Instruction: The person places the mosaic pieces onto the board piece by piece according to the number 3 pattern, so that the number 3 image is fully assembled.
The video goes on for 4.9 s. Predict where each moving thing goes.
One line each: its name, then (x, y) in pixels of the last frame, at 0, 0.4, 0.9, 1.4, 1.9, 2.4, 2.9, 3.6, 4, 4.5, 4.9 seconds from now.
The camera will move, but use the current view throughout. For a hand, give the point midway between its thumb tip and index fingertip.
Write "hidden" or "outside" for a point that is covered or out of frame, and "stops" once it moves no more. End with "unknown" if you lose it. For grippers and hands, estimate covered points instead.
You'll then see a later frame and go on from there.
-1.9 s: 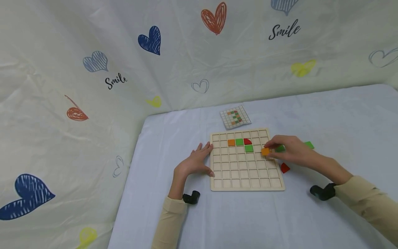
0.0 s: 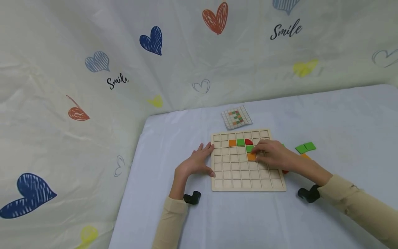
green square tile: (282, 148) (282, 148) (282, 148) (282, 148) (282, 147) (281, 148) (280, 149) (271, 148) (263, 150) (252, 156) (245, 158)
right hand: (260, 158) (267, 156) (282, 153) (287, 151) (287, 150) (287, 149) (288, 148) (280, 149) (271, 152) (259, 157) (251, 159)

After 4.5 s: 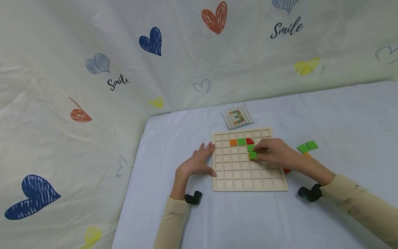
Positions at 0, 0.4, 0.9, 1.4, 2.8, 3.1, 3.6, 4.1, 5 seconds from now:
green square tile: (253, 156) (246, 157) stops
right hand: (260, 157) (252, 159) (250, 159) (250, 159) (281, 161) (287, 163) (299, 162) (310, 153) (306, 153)

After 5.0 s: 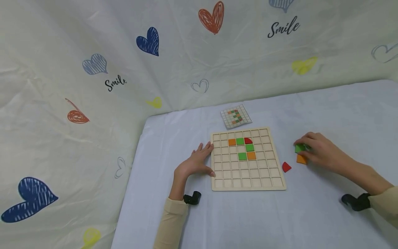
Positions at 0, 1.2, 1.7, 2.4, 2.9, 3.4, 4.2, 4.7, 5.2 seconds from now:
green square tile: (300, 148) (280, 151) (269, 155) (255, 163) stops
right hand: (304, 152) (290, 152) (277, 158) (262, 164) (259, 166) (267, 163) (300, 148) (307, 148) (300, 157)

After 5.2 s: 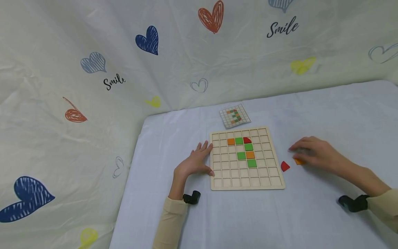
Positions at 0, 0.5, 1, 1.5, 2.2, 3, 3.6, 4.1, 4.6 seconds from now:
red quarter-circle tile: (285, 166) (285, 166) (284, 164) (283, 159) (278, 158) (261, 167) (256, 170) (253, 172) (253, 172)
right hand: (298, 156) (290, 166) (290, 166) (288, 162) (284, 161) (267, 168) (260, 173) (258, 174) (267, 168)

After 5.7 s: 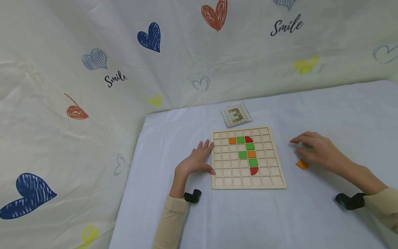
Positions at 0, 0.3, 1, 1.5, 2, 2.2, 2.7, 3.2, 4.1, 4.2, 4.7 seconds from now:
green square tile: (310, 143) (310, 143) (310, 142) (308, 144) (293, 149) (288, 149) (276, 154) (266, 161) (247, 171) stops
right hand: (301, 148) (308, 146) (314, 145) (312, 146) (302, 150) (296, 151) (284, 157) (273, 163) (252, 173) stops

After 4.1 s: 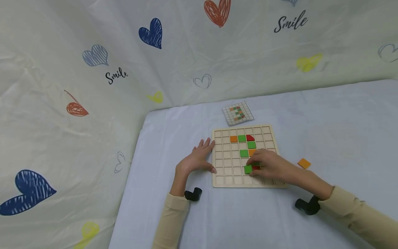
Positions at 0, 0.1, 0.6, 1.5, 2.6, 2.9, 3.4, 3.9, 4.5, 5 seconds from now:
orange square tile: (304, 163) (304, 163) (304, 163) hidden (303, 163) (303, 163) (296, 163) (287, 162) (265, 162) hidden
right hand: (254, 172) (253, 173) (252, 172) (279, 167) (308, 165) (307, 165) (305, 164) (296, 163) (274, 164) unknown

